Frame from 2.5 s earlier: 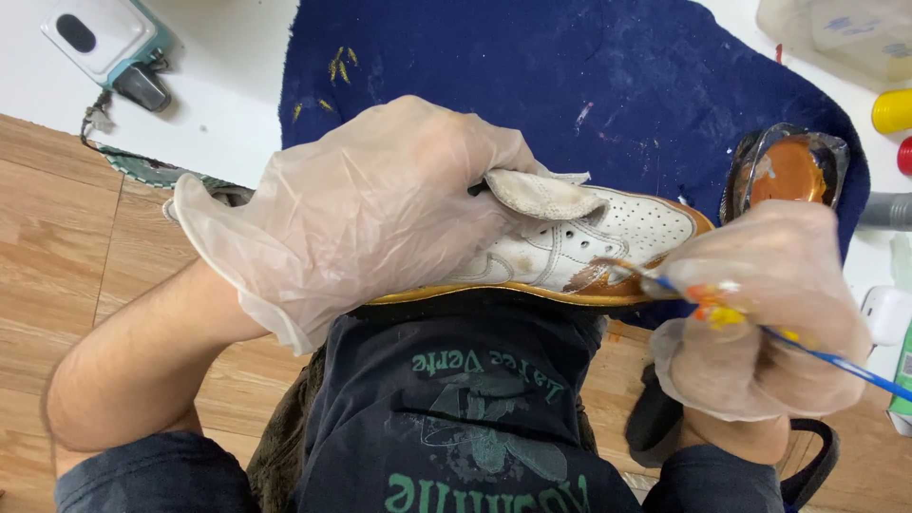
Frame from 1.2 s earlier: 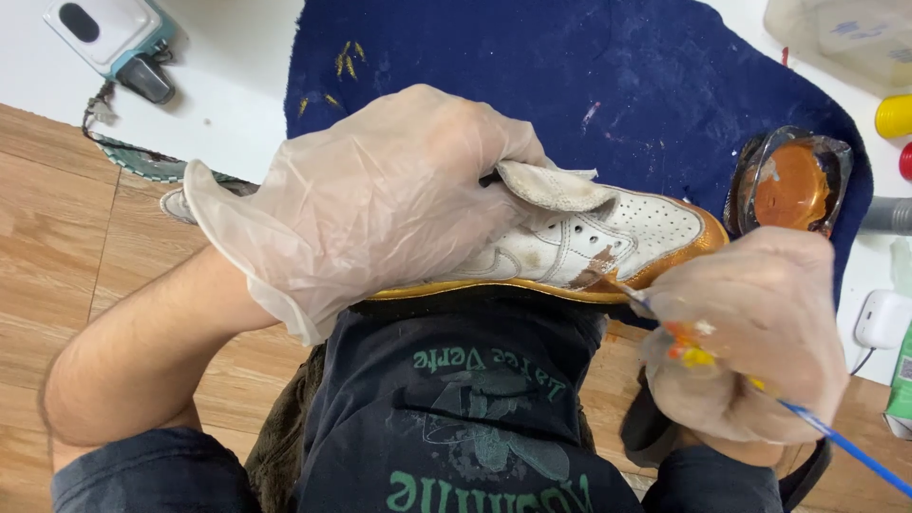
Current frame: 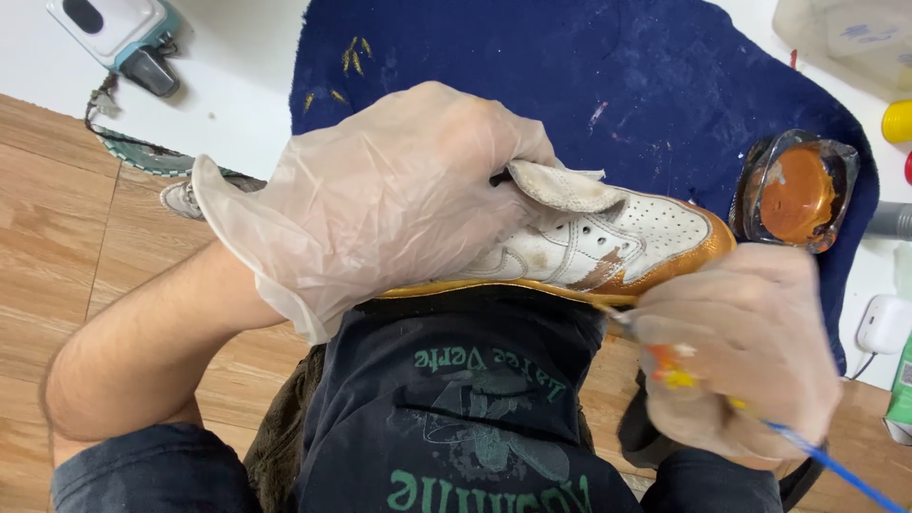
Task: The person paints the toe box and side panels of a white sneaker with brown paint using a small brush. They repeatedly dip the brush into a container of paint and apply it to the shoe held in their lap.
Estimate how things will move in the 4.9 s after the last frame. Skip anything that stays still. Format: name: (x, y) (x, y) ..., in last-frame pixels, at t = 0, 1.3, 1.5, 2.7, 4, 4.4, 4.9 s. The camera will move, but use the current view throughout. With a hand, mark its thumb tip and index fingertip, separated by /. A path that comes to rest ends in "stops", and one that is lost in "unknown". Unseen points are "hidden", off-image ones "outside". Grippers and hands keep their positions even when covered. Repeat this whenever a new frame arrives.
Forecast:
white and bronze sneaker: (533, 239) (535, 242) (537, 242) (567, 241) stops
small blue paintbrush: (741, 408) (774, 347) (773, 362) outside outside stops
left hand: (499, 189)/(546, 208) (546, 191)/(563, 204) (529, 200)/(547, 214) (595, 206)/(572, 200) (546, 202)/(558, 186) (566, 202)/(562, 191) (547, 198)/(566, 185)
right hand: (674, 344)/(654, 343) (740, 337)/(751, 356) (724, 317)/(711, 347) (895, 190)/(879, 183) (879, 180)/(864, 175) (875, 176)/(853, 174) (884, 174)/(867, 169)

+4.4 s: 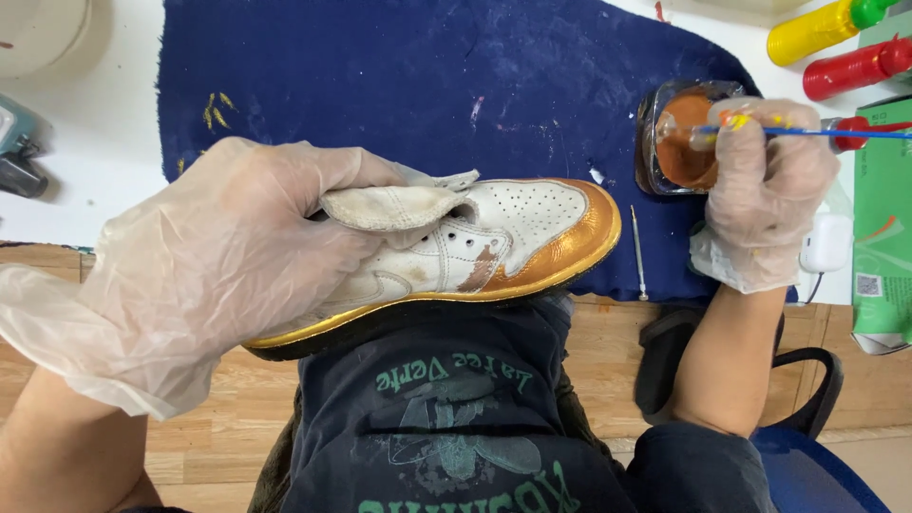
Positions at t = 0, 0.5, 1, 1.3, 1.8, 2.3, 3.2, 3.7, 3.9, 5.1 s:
white and bronze sneaker: (432, 252) (432, 251) (433, 254) (433, 253) (398, 265) (399, 261) (402, 261) (401, 256) (423, 254) (432, 253)
small blue paintbrush: (791, 131) (794, 128) (791, 130) (783, 130) (589, 396) (562, 389) (588, 387) (740, 239) (786, 139) (786, 139)
left hand: (420, 216)/(430, 202) (399, 217)/(428, 196) (409, 215)/(427, 201) (401, 205)/(428, 201) (346, 226)/(407, 212) (366, 223)/(413, 218) (348, 221)/(412, 220) (387, 216)/(417, 208) (404, 209)/(436, 199) (405, 213)/(429, 199)
right hand: (736, 114)/(724, 115) (743, 111)/(734, 107) (743, 112)/(732, 111) (766, 117)/(752, 116) (538, 385)/(544, 343) (511, 358)/(515, 338) (529, 350)/(536, 339) (808, 273)/(728, 250) (755, 120)/(750, 118) (741, 121)/(731, 118)

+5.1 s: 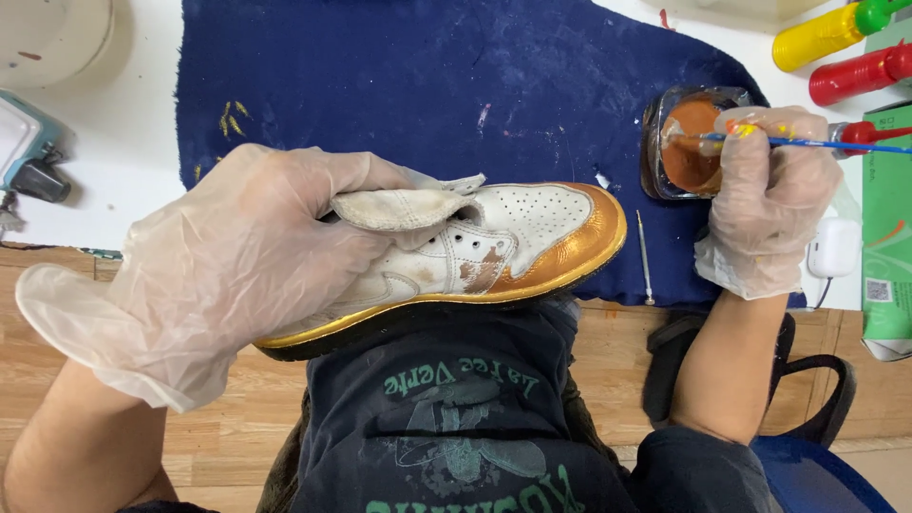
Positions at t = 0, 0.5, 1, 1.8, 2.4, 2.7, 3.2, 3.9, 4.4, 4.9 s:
white and bronze sneaker: (439, 254) (438, 255) (439, 254) (437, 254) (438, 256) (421, 255) (415, 259) stops
small blue paintbrush: (791, 143) (790, 143) (791, 139) (792, 144) (787, 138) (771, 242) (585, 368) (586, 373) (616, 373) (595, 351)
left hand: (413, 215)/(437, 202) (416, 210)/(437, 202) (425, 215)/(437, 203) (390, 213)/(435, 200) (401, 211)/(436, 204) (388, 210)/(433, 205) (396, 219)/(426, 210) (374, 220)/(407, 231) (371, 226)/(417, 219) (367, 222)/(405, 231)
right hand: (745, 125)/(735, 122) (741, 129)/(726, 124) (740, 123)/(727, 122) (752, 127)/(739, 127) (777, 122)/(767, 121) (847, 233)/(766, 234) (540, 336)/(539, 315) (542, 349)/(544, 328) (554, 330)/(562, 326) (518, 321)/(523, 318)

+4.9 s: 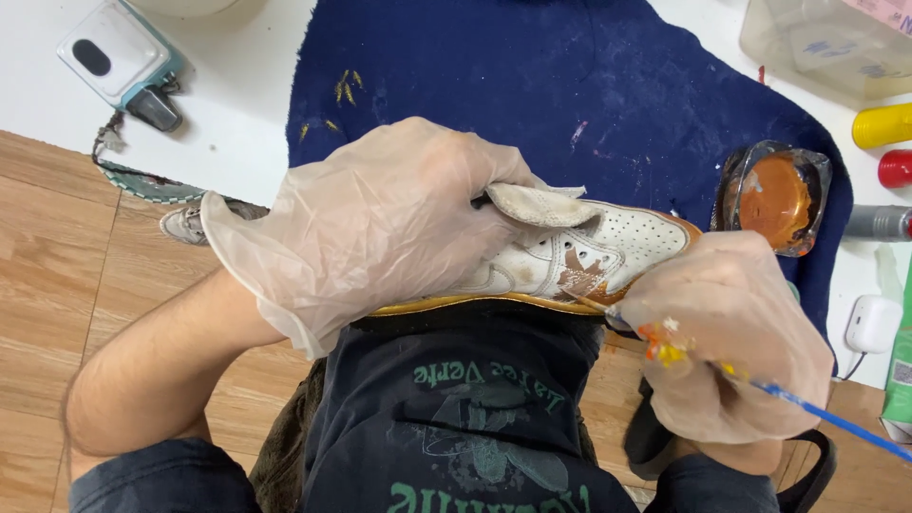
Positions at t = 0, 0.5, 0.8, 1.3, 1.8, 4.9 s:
white and bronze sneaker: (519, 255) (517, 256) (517, 256) (519, 253) (518, 254) (510, 190)
small blue paintbrush: (734, 373) (743, 352) (733, 380) (708, 384) (716, 385) hidden
large white plastic bottle with red cap: (185, 6) (185, 6) (185, 6) (185, 6) (185, 6) outside
left hand: (492, 209)/(515, 225) (493, 210)/(515, 224) (491, 209)/(523, 220) (519, 211)/(530, 214) (516, 211)/(535, 218) (485, 200)/(528, 159)
right hand: (666, 330)/(638, 330) (684, 319)/(658, 303) (650, 331)/(636, 314) (658, 349)/(652, 332) (673, 345)/(649, 324) outside

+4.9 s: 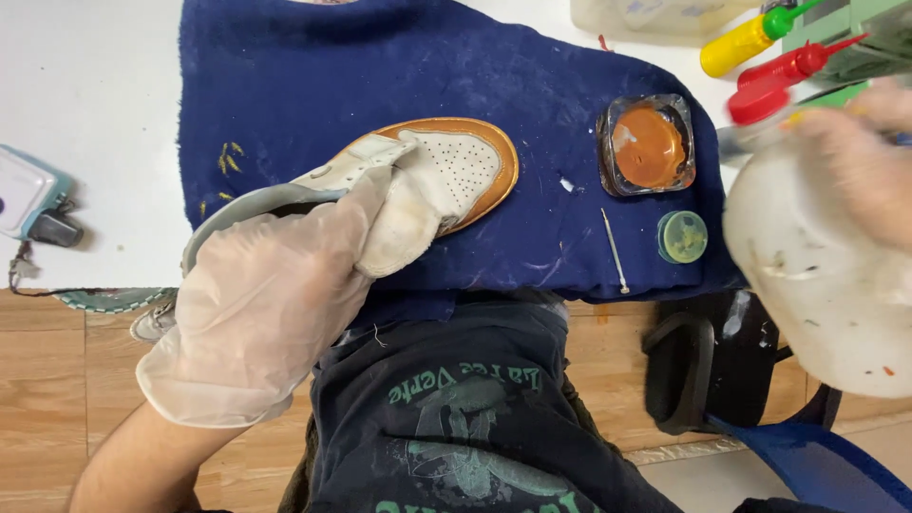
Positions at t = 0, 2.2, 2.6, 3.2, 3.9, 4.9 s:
white and bronze sneaker: (373, 200) (362, 194) (364, 197) (426, 212) (413, 216) (409, 214)
small blue paintbrush: hidden hidden (786, 18) (716, 109) stops
large white plastic bottle with red cap: (824, 256) hidden (111, 56) stops
left hand: (355, 214)/(378, 169) (356, 212)/(380, 142) (359, 219)/(372, 178) (439, 235)/(401, 161) (412, 212)/(397, 157) (384, 201)/(392, 153)

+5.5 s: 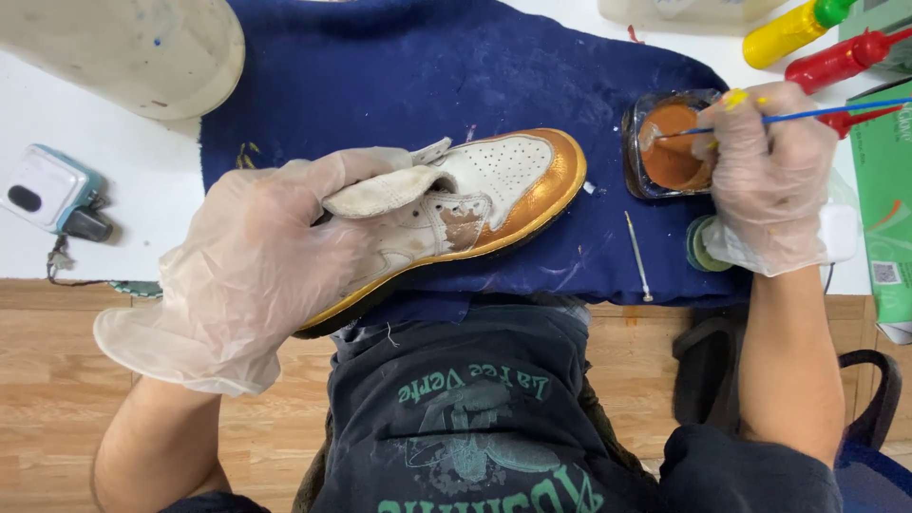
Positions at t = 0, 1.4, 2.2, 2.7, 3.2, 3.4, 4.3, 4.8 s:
white and bronze sneaker: (420, 222) (393, 222) stops
small blue paintbrush: (781, 118) (581, 304) (575, 310) (573, 309) (583, 311) (590, 310) (581, 315) (578, 327)
left hand: (403, 202)/(405, 160) (375, 210)/(400, 172) (388, 210)/(399, 170) (369, 207)/(396, 170) (371, 206)/(397, 170) (369, 208)/(401, 170) (364, 199)/(397, 168) (369, 198)/(401, 165)
right hand: (725, 97)/(717, 119) (529, 280)/(513, 263) (511, 282)/(502, 268) (511, 278)/(494, 265) (517, 280)/(492, 264) (522, 279)/(503, 266) (509, 283)/(508, 281) (501, 285)/(499, 283)

